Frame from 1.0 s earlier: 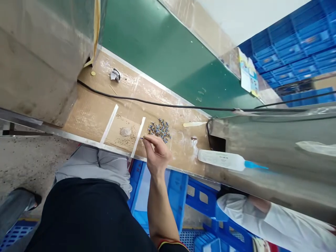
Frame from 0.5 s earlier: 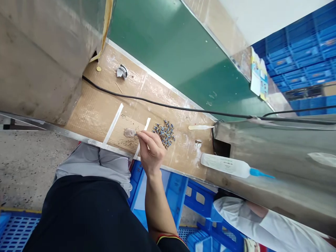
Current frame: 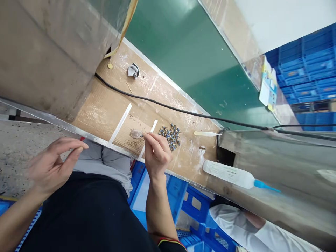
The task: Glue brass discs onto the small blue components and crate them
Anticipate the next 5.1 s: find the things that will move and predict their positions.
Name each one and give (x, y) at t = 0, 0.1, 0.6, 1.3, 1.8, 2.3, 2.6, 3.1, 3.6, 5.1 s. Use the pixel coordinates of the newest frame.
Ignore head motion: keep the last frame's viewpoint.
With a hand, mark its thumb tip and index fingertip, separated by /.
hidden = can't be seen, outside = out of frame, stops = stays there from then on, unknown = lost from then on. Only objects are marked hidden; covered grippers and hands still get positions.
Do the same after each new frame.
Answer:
small blue component: (142, 136) (142, 135) (142, 136) (144, 136) (148, 138) (132, 153) (131, 154) (130, 156) (130, 158) (150, 173)
brass disc: hidden (86, 148) (87, 146) (96, 148) (114, 149) (125, 153) (125, 154) (126, 156) (127, 159) (150, 170)
right hand: (146, 139)/(141, 135) (147, 138)/(141, 135) (147, 138)/(142, 136) (149, 139)/(143, 135) (151, 142)/(148, 138) (136, 155)/(136, 153) (135, 156)/(135, 155) (135, 160)/(133, 158) (134, 164)/(133, 162) (156, 174)/(160, 172)

